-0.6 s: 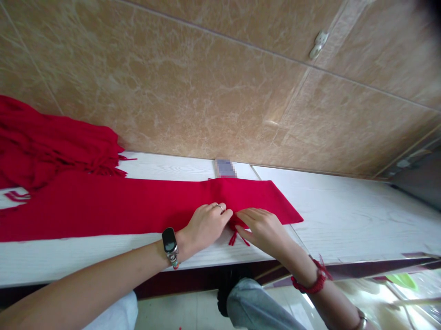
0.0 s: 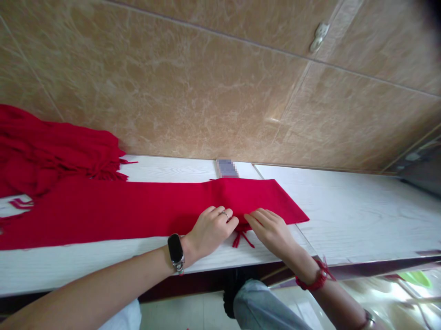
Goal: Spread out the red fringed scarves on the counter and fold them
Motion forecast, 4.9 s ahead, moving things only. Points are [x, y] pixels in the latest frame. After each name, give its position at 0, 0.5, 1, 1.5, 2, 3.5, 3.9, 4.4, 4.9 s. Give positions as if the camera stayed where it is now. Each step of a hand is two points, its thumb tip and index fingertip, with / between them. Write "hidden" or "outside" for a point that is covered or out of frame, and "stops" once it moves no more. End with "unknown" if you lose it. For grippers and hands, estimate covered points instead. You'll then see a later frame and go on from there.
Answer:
red fringed scarf: [157, 210] [157, 210] [157, 210] [157, 210] [152, 207] [186, 208] [193, 205] [200, 206] [195, 209]
left hand: [228, 222]/[230, 225] [226, 223]/[229, 226] [225, 224]/[230, 230] [227, 208]/[229, 208] [221, 228]/[212, 200] [75, 226]/[64, 209] [80, 225]/[71, 209] [82, 221]/[71, 209] [38, 189]/[40, 187]
right hand: [249, 220]/[247, 224] [251, 221]/[251, 229] [259, 223]/[259, 230] [251, 198]/[247, 193] [229, 205]/[226, 190] [132, 223]/[140, 200] [153, 197]/[154, 195] [158, 188]/[156, 191] [135, 166]/[130, 168]

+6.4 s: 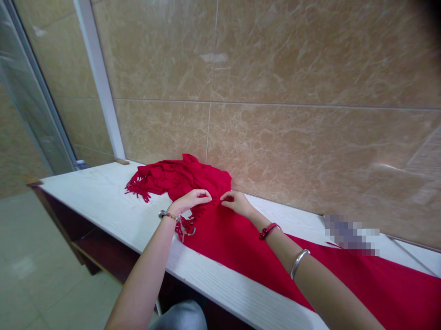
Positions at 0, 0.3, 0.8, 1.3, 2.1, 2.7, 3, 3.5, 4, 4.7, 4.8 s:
red fringed scarf: [293, 257] [292, 257] [285, 250] [278, 250] [279, 255] [282, 255] [280, 254] [281, 257] [280, 256] stops
left hand: [213, 200]/[210, 202] [197, 188]/[197, 190] [189, 230]/[190, 219] unknown
right hand: [223, 204]/[219, 202] [220, 204]/[217, 201] [207, 209]/[207, 200] [203, 208]/[201, 202] [205, 206]/[204, 191] [203, 209]/[203, 194] [199, 216]/[198, 193] [200, 214]/[198, 194] [195, 218]/[194, 196] [195, 222]/[188, 206] [194, 221]/[187, 204]

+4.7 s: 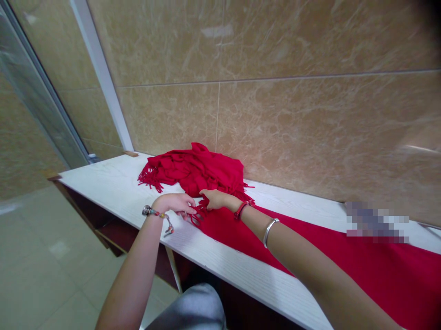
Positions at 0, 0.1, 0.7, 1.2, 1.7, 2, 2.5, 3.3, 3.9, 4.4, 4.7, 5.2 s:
red fringed scarf: [293, 243] [293, 244] [289, 238] [289, 238] [295, 241] [299, 242] [315, 245] [388, 269] [410, 274] [398, 269] [410, 276] [412, 275]
left hand: [198, 215]/[193, 215] [196, 216]/[192, 215] [242, 216]/[238, 207] [285, 215]/[282, 210] [264, 209]/[258, 207] [267, 209]/[262, 207] [281, 206]/[271, 205] outside outside outside outside outside
right hand: [209, 211]/[200, 195] [208, 210]/[200, 194] [293, 218]/[285, 207] [348, 303]/[332, 277] [294, 268]/[279, 251] [291, 264]/[289, 266] [307, 250]/[303, 252] outside outside outside outside outside

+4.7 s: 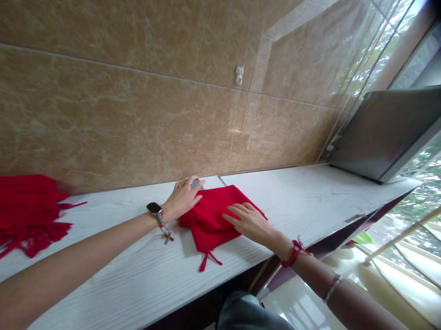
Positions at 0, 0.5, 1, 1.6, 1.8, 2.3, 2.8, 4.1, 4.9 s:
red fringed scarf: [217, 216] [218, 215] [221, 218] [222, 214] [222, 218] [220, 220] [220, 224] [202, 232] [144, 234]
left hand: [202, 196]/[205, 184] [202, 219]/[210, 219] [208, 228]/[204, 222] [222, 217]/[211, 198] [224, 220]/[211, 200] [223, 223]/[209, 201] [209, 211]/[206, 198] [192, 222]/[190, 208] [121, 251]/[129, 227]
right hand: [232, 222]/[222, 217] [241, 218]/[233, 217] [261, 204]/[249, 202] [241, 185]/[238, 182] [241, 190]/[236, 189] [224, 202]/[219, 196] [225, 203]/[222, 195] [209, 210]/[210, 201] [138, 226]/[142, 211]

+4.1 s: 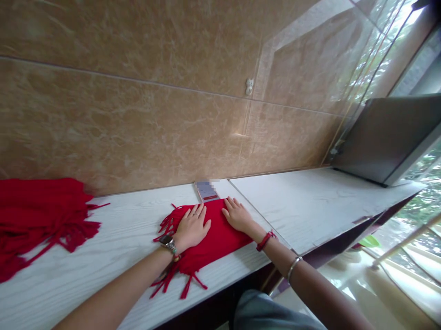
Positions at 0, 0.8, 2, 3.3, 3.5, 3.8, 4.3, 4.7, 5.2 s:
red fringed scarf: [212, 233] [153, 235] stops
left hand: [208, 221]/[205, 208] [147, 246]/[151, 225] [117, 253]/[132, 250] [104, 260]/[123, 257] [99, 258]/[115, 253] unknown
right hand: [222, 211]/[222, 202] [160, 224]/[161, 210] [175, 244]/[170, 241] [186, 235]/[184, 238] [185, 230]/[182, 232] [189, 243]/[187, 247] [192, 240]/[189, 244] [190, 233]/[191, 236] [192, 239]/[195, 243]

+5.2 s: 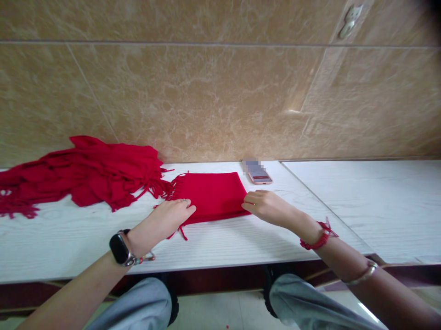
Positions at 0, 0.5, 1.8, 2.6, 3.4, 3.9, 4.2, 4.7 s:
left hand: [184, 214]/[194, 215] [181, 207]/[191, 207] [206, 192]/[195, 181] [162, 187]/[164, 192] [170, 191]/[167, 197] [169, 191]/[168, 196] [165, 182]/[167, 186] [184, 181]/[185, 174]
right hand: [246, 208]/[248, 213] [243, 199]/[242, 199] [228, 188]/[231, 176] [172, 224]/[177, 202] [186, 203]/[184, 207] [177, 209]/[178, 211] [185, 191]/[182, 193] [269, 160]/[266, 161]

